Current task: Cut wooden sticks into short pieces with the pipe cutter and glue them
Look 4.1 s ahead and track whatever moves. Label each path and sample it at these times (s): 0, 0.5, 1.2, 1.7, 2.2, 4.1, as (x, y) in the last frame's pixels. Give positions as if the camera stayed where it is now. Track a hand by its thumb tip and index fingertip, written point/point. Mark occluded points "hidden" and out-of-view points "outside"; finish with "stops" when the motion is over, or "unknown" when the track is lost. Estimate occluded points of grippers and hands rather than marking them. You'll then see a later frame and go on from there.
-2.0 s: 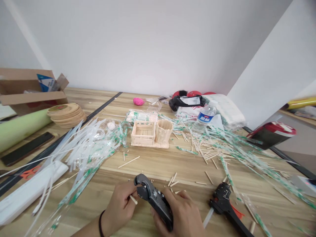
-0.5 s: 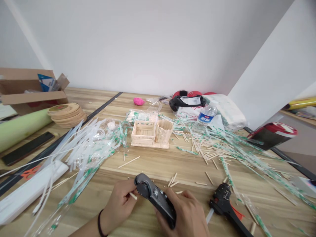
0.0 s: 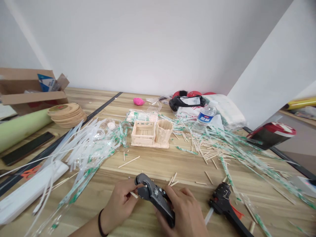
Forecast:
black and grey pipe cutter: (160, 201) (160, 201) (159, 202) (159, 202) (162, 196) (245, 196)
pair of wooden sticks: (134, 195) (134, 195) (134, 195) (134, 195) (130, 181) (139, 197)
left hand: (141, 188)/(145, 197) (142, 188)/(146, 197) (142, 188)/(147, 195) (141, 189)/(147, 196) (141, 174)/(144, 182) (141, 180)/(144, 181)
right hand: (163, 208)/(162, 201) (162, 210)/(161, 201) (164, 209)/(162, 203) (164, 209)/(163, 204) (162, 200)/(163, 202) (150, 203)/(147, 198)

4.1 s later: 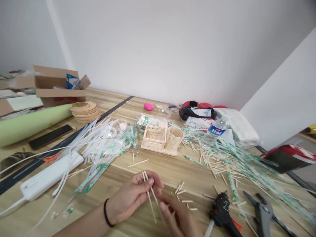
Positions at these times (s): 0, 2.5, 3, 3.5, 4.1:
pair of wooden sticks: (151, 196) (152, 202) (152, 202) (149, 198) (147, 190)
left hand: (155, 179)/(159, 181) (159, 185)/(168, 190) (159, 186)/(168, 191) (153, 174)/(160, 182) (140, 166)/(144, 164)

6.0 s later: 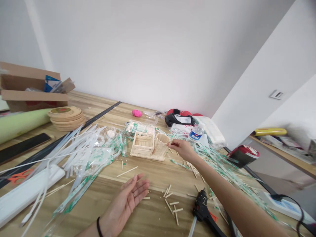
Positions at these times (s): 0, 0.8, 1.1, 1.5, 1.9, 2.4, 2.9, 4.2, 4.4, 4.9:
pair of wooden sticks: (166, 148) (165, 149) (165, 148) (166, 150) (158, 159) (153, 162) (152, 161) (165, 150) (165, 151) (161, 156)
left hand: (138, 179)/(142, 175) (139, 180)/(144, 177) (140, 180)/(144, 178) (140, 179)/(144, 179) (142, 179)/(147, 178) (135, 174)/(144, 176) (133, 172)/(141, 173) (135, 174)/(144, 174) (136, 175)/(143, 175) (141, 177)/(144, 172)
right hand: (167, 144)/(168, 146) (166, 146)/(168, 149) (166, 146)/(168, 148) (165, 146)/(168, 149) (160, 154)/(159, 157) (155, 157)/(152, 158) (154, 158)/(151, 160) (165, 147)/(166, 147) (165, 147)/(165, 148) (161, 153)/(162, 155)

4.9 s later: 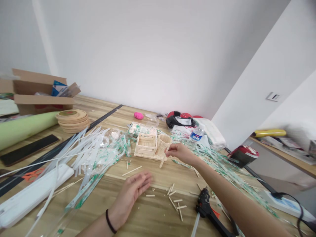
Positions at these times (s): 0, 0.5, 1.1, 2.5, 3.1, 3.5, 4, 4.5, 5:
black and grey pipe cutter: (241, 202) (241, 202) (241, 202) (237, 207) (225, 182) (166, 180) (163, 178) (161, 177) (160, 177)
pair of wooden sticks: (165, 155) (152, 184) (153, 198) (148, 187) (140, 179) (137, 173) (140, 171) (139, 174) (135, 169)
left hand: (147, 174)/(150, 170) (158, 188)/(159, 189) (162, 195)/(161, 197) (157, 182)/(154, 186) (149, 174)/(149, 177) (144, 168)/(144, 173) (147, 169)/(146, 176) (147, 169)/(142, 174) (144, 169)/(140, 173)
right hand: (164, 152)/(165, 155) (152, 182)/(152, 183) (157, 185)/(156, 188) (230, 211)/(246, 223) (218, 189)/(219, 190) (160, 190)/(162, 187) (157, 191)/(159, 192) (155, 191)/(157, 195) (153, 192)/(156, 196)

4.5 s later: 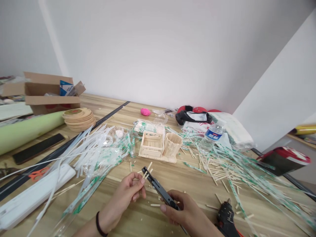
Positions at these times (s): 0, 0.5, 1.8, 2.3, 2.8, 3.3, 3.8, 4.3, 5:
black and grey pipe cutter: (164, 194) (163, 195) (161, 196) (161, 196) (160, 195) (176, 184) (163, 196) (163, 196) (177, 196)
pair of wooden sticks: (140, 182) (136, 174) (139, 179) (139, 180) (139, 182) (143, 190) (142, 187) (144, 189) (146, 200)
left hand: (149, 176)/(144, 181) (146, 175)/(141, 180) (149, 179)/(144, 185) (149, 180)/(144, 187) (151, 182)/(146, 190) (150, 182)/(151, 184) (147, 180)/(147, 180) (152, 184)/(151, 187) (156, 197)/(157, 209)
right hand: (159, 204)/(163, 206) (157, 204)/(161, 208) (156, 208)/(161, 211) (160, 203)/(163, 213) (159, 202)/(164, 209) (164, 193)/(169, 199) (151, 215)/(154, 207) (149, 220)/(154, 208) (172, 213)/(181, 212)

